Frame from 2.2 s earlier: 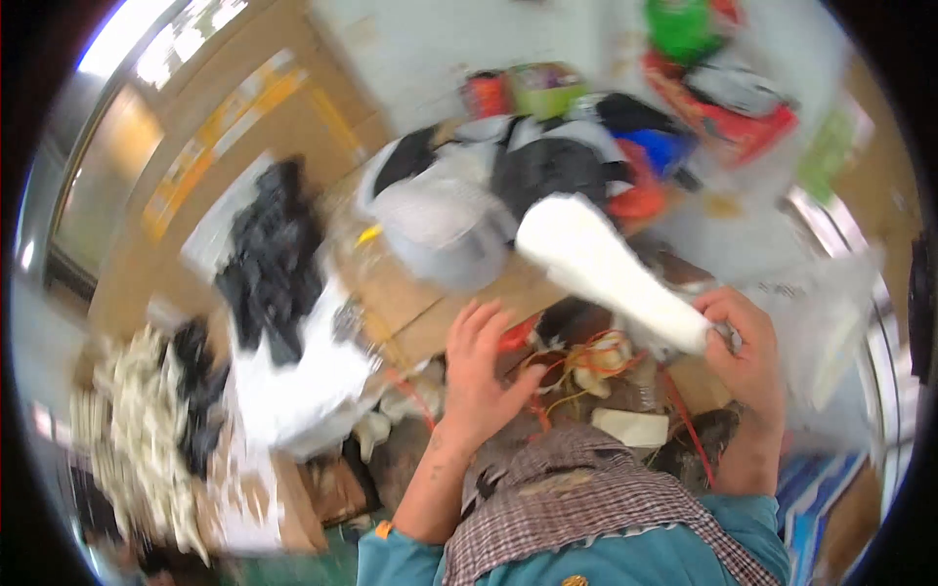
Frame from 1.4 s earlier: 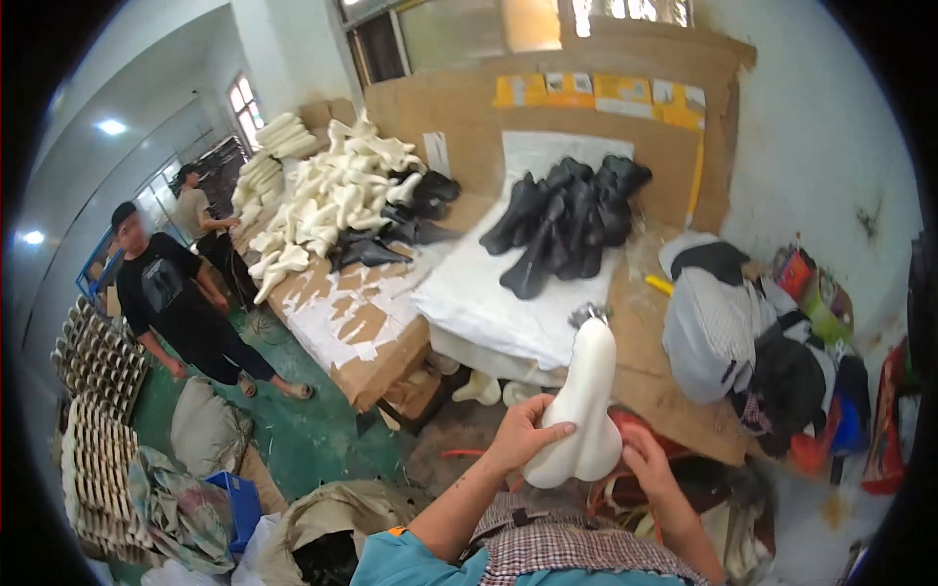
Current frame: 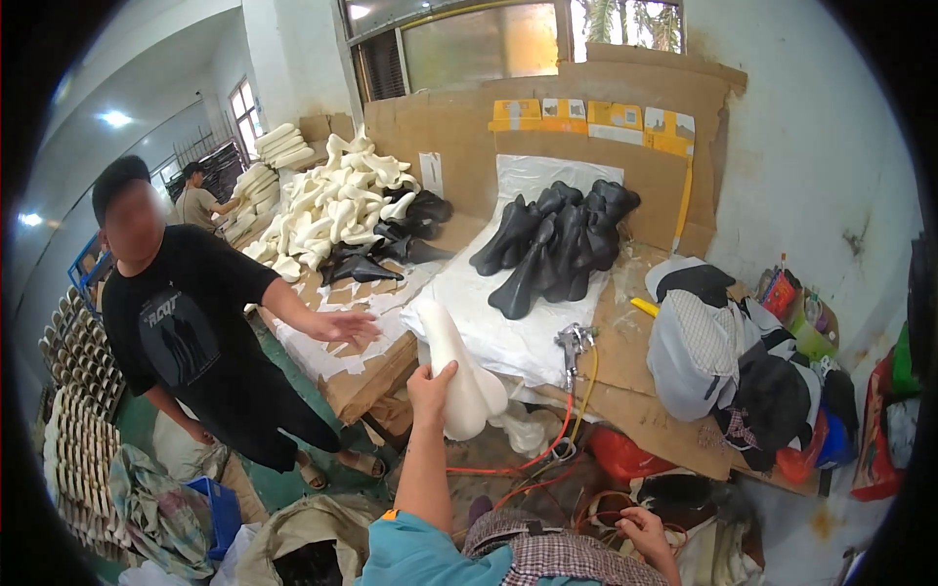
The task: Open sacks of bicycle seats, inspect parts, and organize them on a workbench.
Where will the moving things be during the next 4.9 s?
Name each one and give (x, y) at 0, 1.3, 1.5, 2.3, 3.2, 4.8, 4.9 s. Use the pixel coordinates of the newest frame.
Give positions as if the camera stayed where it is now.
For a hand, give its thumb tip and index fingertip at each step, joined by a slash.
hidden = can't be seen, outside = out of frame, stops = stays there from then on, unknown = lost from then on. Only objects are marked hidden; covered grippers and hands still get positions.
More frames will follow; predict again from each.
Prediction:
white foam bicycle seat: (462, 377) (244, 321) stops
white foam bicycle seat: hidden hidden hidden hidden (658, 483) (486, 376) (477, 368)
left hand: (454, 364)/(446, 367) (506, 390)/(506, 384) (536, 477)/(538, 477) (546, 487)/(546, 486) (670, 472)/(673, 444) (475, 358)/(483, 352) (466, 350)/(475, 346)
right hand: (623, 523)/(622, 515) (623, 532)/(624, 524) (663, 529)/(665, 524) unknown

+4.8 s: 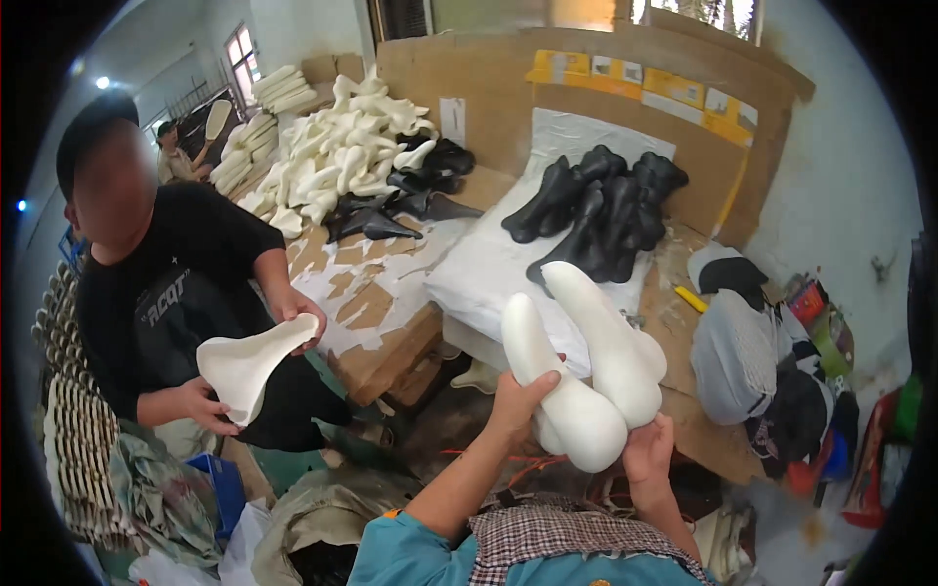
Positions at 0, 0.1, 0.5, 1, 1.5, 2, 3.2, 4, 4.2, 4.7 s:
white foam bicycle seat: (252, 366) (252, 366) (252, 366) (252, 366) (252, 366) (252, 366) (252, 366) (474, 315) (490, 304) (545, 338)
white foam bicycle seat: (560, 393) (549, 382) (517, 332) (454, 381) (468, 395) (479, 401) (507, 410) (481, 305) (489, 299) (526, 340)
white foam bicycle seat: (613, 349) (598, 340) (559, 319) (490, 350) (501, 382) (513, 389) (532, 413) (597, 391) (621, 414) (631, 437)
left hand: (553, 375)/(553, 360) (541, 364)/(542, 351) (517, 322)/(517, 316) (469, 376)/(463, 349) (486, 409)/(476, 383) unknown
right hand: (657, 413)/(638, 393) (644, 404)/(625, 385) (572, 369)/(545, 356) (557, 329)/(552, 322) (510, 323)/(506, 299) (518, 328)/(517, 311) (562, 336)/(557, 329) (636, 390)/(642, 381) (646, 411)/(659, 400) (668, 418)/(674, 424)

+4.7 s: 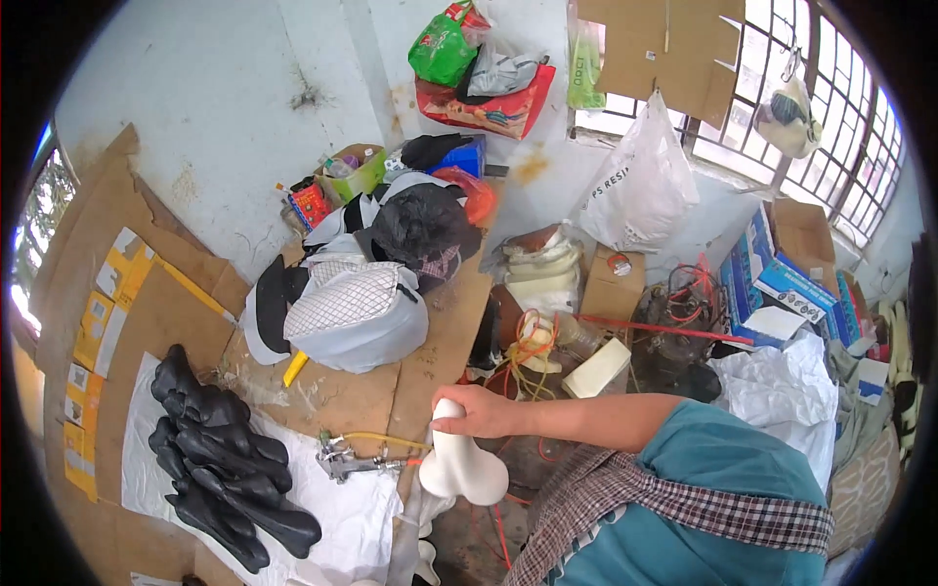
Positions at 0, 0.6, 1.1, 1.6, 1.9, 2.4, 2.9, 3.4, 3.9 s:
white foam bicycle seat: (384, 563) (462, 471) (402, 582) outside outside outside outside outside outside
white foam bicycle seat: outside (352, 480) outside hidden hidden outside outside outside outside
white foam bicycle seat: (459, 460) (453, 449) outside outside outside outside outside outside outside
left hand: outside (452, 500)/(415, 484) outside outside outside outside outside outside outside
right hand: (433, 431)/(437, 415) (434, 465)/(396, 466) (381, 551)/(359, 548) outside outside outside/(281, 572) outside/(266, 577) (291, 575)/(282, 564) (326, 454)/(310, 443)

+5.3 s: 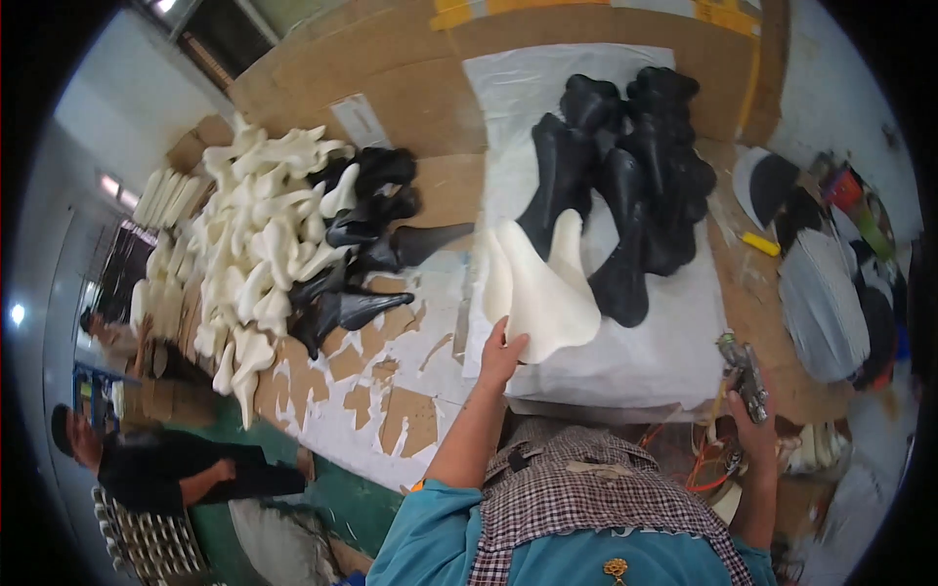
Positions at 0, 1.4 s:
white foam bicycle seat: (542, 297) (549, 267)
metal spray gun: (743, 375) (700, 424)
left hand: (529, 337)/(517, 317) (515, 293)/(510, 267)
right hand: (737, 402)/(754, 362) (697, 459)/(710, 405)

